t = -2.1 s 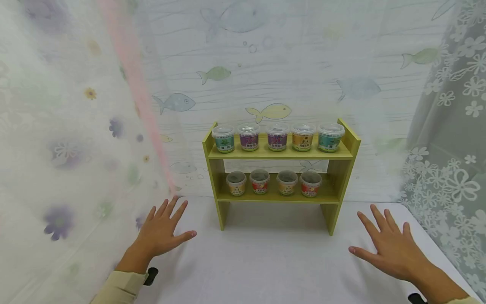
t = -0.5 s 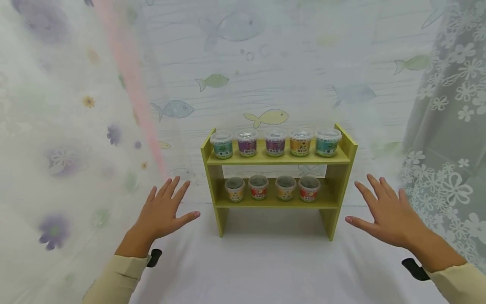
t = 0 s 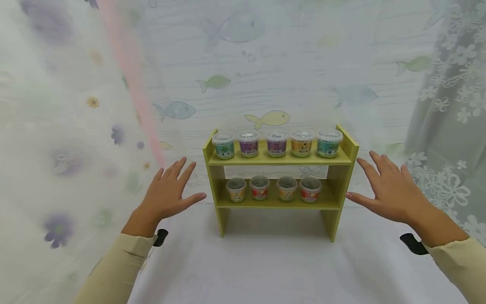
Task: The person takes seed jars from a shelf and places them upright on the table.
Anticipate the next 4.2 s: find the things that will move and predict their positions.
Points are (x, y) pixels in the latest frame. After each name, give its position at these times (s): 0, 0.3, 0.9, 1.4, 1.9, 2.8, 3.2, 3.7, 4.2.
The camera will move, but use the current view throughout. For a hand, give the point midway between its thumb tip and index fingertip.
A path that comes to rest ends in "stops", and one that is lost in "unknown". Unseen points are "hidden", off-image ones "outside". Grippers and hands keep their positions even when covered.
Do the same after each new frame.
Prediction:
teal-label seed jar: (329, 144) (329, 144) (329, 144) (329, 144) (328, 143) (331, 148) (332, 149) (325, 155) (306, 180)
left hand: (197, 179) (201, 169) (211, 158) (214, 158) (216, 161) (213, 157) stops
right hand: (349, 177) (350, 163) (338, 142) (329, 136) (328, 135) (325, 138) (325, 139) (317, 146) (296, 171)

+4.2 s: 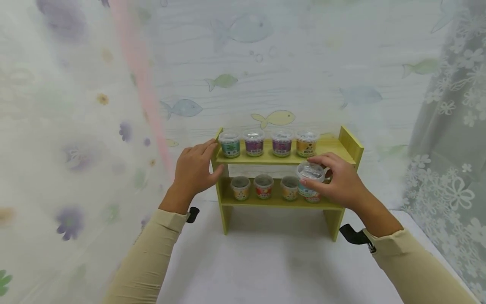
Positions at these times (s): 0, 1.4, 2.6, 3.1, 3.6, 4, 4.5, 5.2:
teal-label seed jar: (311, 180) (261, 232) (236, 256) stops
right hand: (301, 171) (251, 230) (229, 255) (227, 255) (228, 253) (232, 243) (241, 231) (256, 206)

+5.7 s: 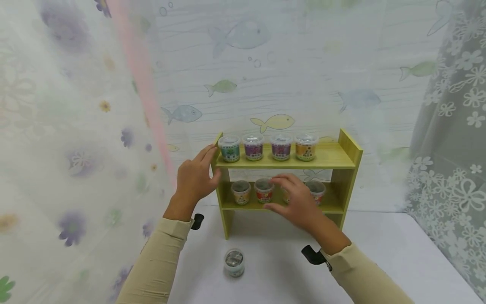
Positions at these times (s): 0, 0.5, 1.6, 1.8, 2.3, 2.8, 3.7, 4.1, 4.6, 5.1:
right hand: (264, 194) (275, 180) (294, 152) (299, 145) (303, 134) (307, 132) (303, 137) stops

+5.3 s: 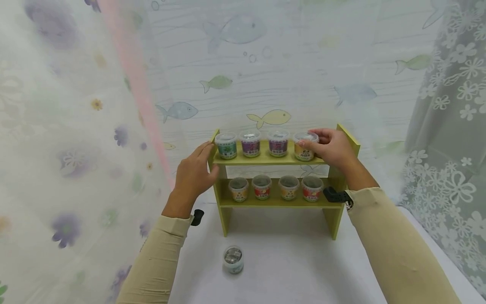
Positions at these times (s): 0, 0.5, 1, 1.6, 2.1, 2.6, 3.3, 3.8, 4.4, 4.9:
yellow-label seed jar: (305, 147) (305, 149) (305, 153) (303, 160) (293, 181) (283, 197) (271, 222) (263, 238) (259, 252) (256, 258)
right hand: (301, 136) (301, 138) (302, 142) (299, 151) (290, 173) (280, 194) (267, 220) (260, 237) (255, 249) (253, 254)

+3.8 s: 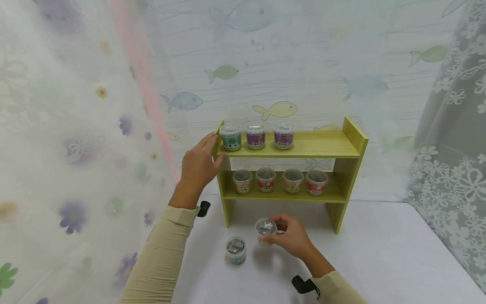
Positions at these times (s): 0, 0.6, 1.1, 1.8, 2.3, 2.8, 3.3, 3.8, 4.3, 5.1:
yellow-label seed jar: (266, 231) (261, 244) (258, 249) stops
right hand: (263, 229) (258, 241) (255, 245) (255, 247) (254, 247) (254, 244) (256, 229) (262, 202) (274, 169) (284, 127)

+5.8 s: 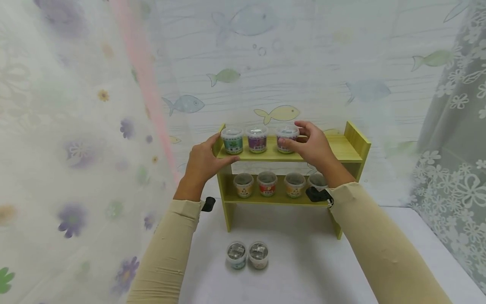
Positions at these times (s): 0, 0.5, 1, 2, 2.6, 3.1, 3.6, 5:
purple-label seed jar: (287, 139) (287, 140) (288, 140) (290, 140) (290, 141) (291, 141) (293, 143) (305, 230)
right hand: (286, 130) (287, 129) (287, 129) (289, 128) (287, 130) (288, 131) (290, 133) (303, 225)

